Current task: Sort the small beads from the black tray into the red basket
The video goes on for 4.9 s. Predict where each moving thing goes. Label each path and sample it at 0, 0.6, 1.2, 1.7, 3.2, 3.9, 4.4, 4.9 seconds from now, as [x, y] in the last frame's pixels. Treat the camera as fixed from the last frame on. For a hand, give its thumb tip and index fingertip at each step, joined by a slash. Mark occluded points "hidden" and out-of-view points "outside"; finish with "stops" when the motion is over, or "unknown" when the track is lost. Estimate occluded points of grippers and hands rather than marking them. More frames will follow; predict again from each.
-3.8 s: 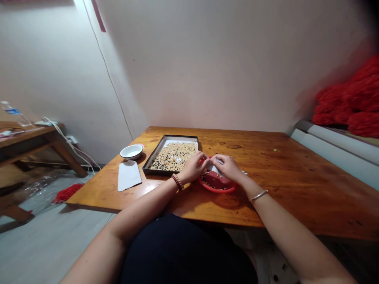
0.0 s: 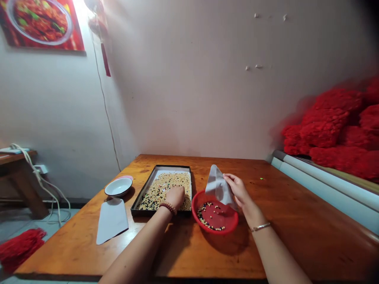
small white cloth sheet: [218, 186] [217, 196] [214, 205] [213, 204] [215, 202] [211, 203] stops
left hand: [183, 195]/[182, 195] [198, 187]/[198, 185] [208, 194]/[209, 193] [209, 197]/[210, 195] [209, 198]/[207, 193] [204, 191]/[204, 193] stops
right hand: [223, 176]/[221, 178] [218, 183]/[218, 185] [210, 190]/[210, 194] [209, 191]/[209, 194] [208, 196]/[211, 197] [206, 194]/[207, 198] stops

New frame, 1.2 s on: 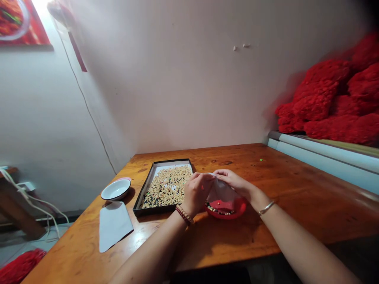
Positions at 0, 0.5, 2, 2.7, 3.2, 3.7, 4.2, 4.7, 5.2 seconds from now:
small white cloth sheet: [220, 189] [218, 189] [220, 187] [216, 188] [217, 188] [216, 189] [215, 185] stops

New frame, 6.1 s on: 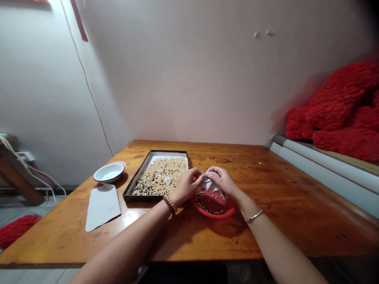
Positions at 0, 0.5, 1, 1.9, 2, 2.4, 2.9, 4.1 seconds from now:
left hand: [205, 176]/[204, 179] [204, 178]/[203, 179] [203, 180]/[202, 181] [204, 175]/[204, 175] [204, 175]/[203, 175] [204, 175]/[204, 175] [197, 173]/[197, 172] [202, 177]/[200, 175]

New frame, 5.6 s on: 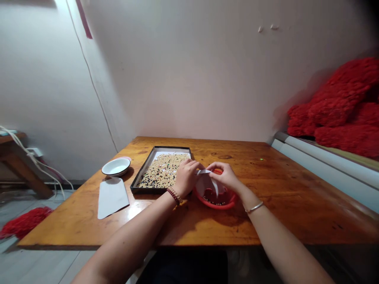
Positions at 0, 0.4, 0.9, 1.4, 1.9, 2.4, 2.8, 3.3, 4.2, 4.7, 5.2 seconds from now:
small white cloth sheet: [209, 181] [211, 182] [212, 182] [213, 181] [215, 183] [216, 179] stops
right hand: [207, 173]/[207, 171] [210, 166]/[207, 167] [206, 173]/[203, 171] [208, 168]/[206, 171] [208, 168]/[207, 171] [207, 168]/[207, 171] [207, 170]/[208, 169] [208, 168]/[209, 168] [207, 169]/[208, 168] [209, 166]/[208, 169] [208, 170]/[207, 172]

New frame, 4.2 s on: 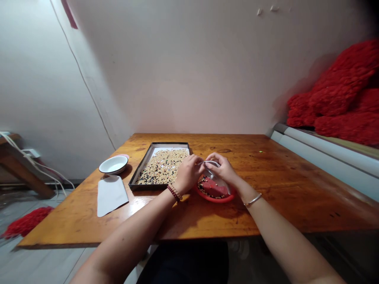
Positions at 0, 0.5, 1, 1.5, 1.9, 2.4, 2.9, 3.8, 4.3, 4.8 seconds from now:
left hand: [204, 164]/[202, 165] [205, 163]/[206, 162] [204, 163]/[204, 164] [205, 164]/[208, 162] [205, 165]/[206, 164] [205, 164]/[204, 165] [201, 160]/[201, 159] [181, 170]/[181, 171] [179, 170]/[180, 171] [206, 167]/[204, 169]
right hand: [205, 164]/[206, 163] [207, 160]/[206, 164] [206, 165]/[205, 167] [207, 163]/[207, 167] [209, 159]/[207, 168] [206, 163]/[203, 168] [209, 159]/[206, 164] [213, 154]/[211, 157] [212, 157]/[211, 161] [210, 157]/[209, 162]

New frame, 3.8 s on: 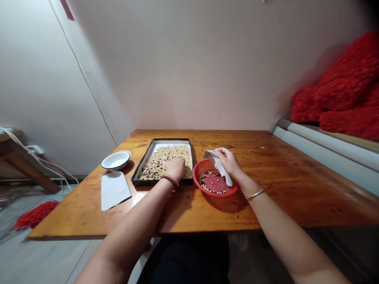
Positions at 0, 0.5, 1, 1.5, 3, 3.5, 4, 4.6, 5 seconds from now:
small white cloth sheet: [217, 163] [218, 166] [215, 167] [210, 169] [208, 171] [210, 167] [206, 160] [209, 165] [213, 169]
left hand: [182, 165]/[182, 167] [180, 166]/[181, 167] [207, 163]/[205, 164] [207, 163]/[205, 166] [207, 162]/[207, 160] [207, 162]/[206, 162] [204, 160]/[203, 162] [206, 160]/[203, 154] [207, 164]/[207, 161]
right hand: [215, 150]/[212, 153] [213, 153]/[212, 157] [211, 153]/[210, 158] [209, 156]/[207, 162] [207, 160]/[207, 159] [210, 155]/[208, 159] [216, 151]/[207, 157] [214, 153]/[210, 164] [215, 152]/[213, 168]

